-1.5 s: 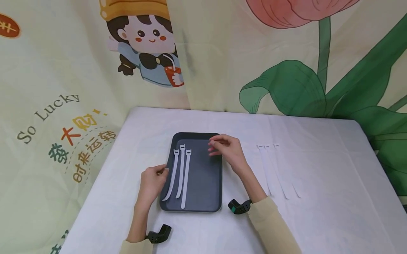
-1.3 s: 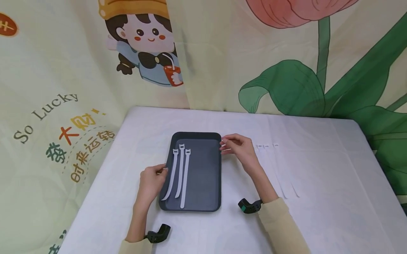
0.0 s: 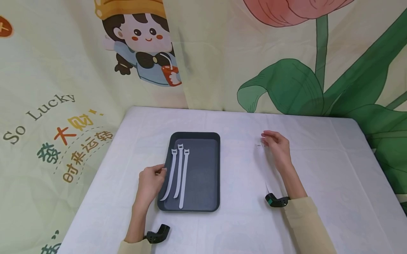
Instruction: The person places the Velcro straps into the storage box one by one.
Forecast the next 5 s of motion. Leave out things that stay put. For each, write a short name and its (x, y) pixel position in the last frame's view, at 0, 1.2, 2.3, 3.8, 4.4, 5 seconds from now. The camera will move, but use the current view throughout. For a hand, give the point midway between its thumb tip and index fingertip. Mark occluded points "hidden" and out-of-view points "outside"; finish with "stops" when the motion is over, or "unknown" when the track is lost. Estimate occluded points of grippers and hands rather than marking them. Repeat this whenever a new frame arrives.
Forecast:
white Velcro strap: (263, 171) (262, 170) (259, 168) (229, 163) (213, 164) (203, 166)
right hand: (253, 134) (248, 143) (245, 140) (221, 132) (205, 133) (196, 137)

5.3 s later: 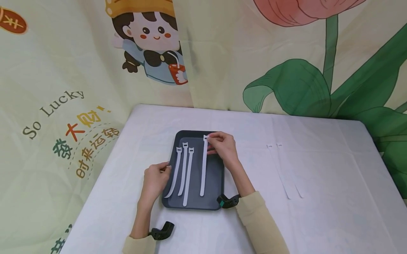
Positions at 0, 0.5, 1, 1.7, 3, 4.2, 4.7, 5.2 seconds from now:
white Velcro strap: (204, 166) (199, 168) (196, 172) stops
right hand: (197, 138) (192, 140) (189, 146) (189, 148) (195, 143) (235, 142) (263, 136) (262, 136)

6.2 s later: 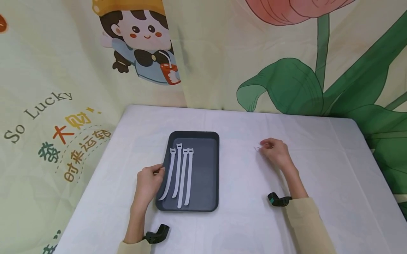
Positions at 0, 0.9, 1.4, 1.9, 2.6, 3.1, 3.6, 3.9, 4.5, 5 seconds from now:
white Velcro strap: (269, 171) (268, 173) (261, 171) (245, 172) (225, 163) (210, 167) (199, 170) (196, 173) (195, 173) (196, 177)
right hand: (249, 146) (246, 147) (239, 146) (231, 142) (217, 137) (202, 138) (191, 141) (188, 144) (185, 146) (185, 148)

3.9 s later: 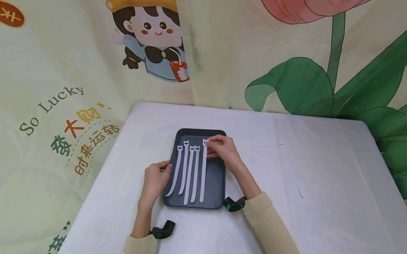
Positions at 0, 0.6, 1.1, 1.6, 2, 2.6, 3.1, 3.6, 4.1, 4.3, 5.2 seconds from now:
right hand: (196, 142) (193, 143) (193, 146) (195, 144) (197, 143) (209, 142) (227, 143) (247, 142) (269, 141) (276, 139) (273, 138)

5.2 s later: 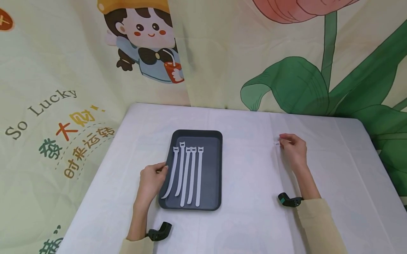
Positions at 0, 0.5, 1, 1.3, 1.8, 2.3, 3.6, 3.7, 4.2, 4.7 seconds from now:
white Velcro strap: (285, 168) (285, 169) (285, 170) (283, 171) (265, 170) (255, 169) (219, 170) (216, 170) (206, 171) (204, 173)
right hand: (269, 137) (266, 142) (264, 144) (261, 143) (252, 139) (242, 138) (210, 137) (208, 138) (199, 141) (196, 144)

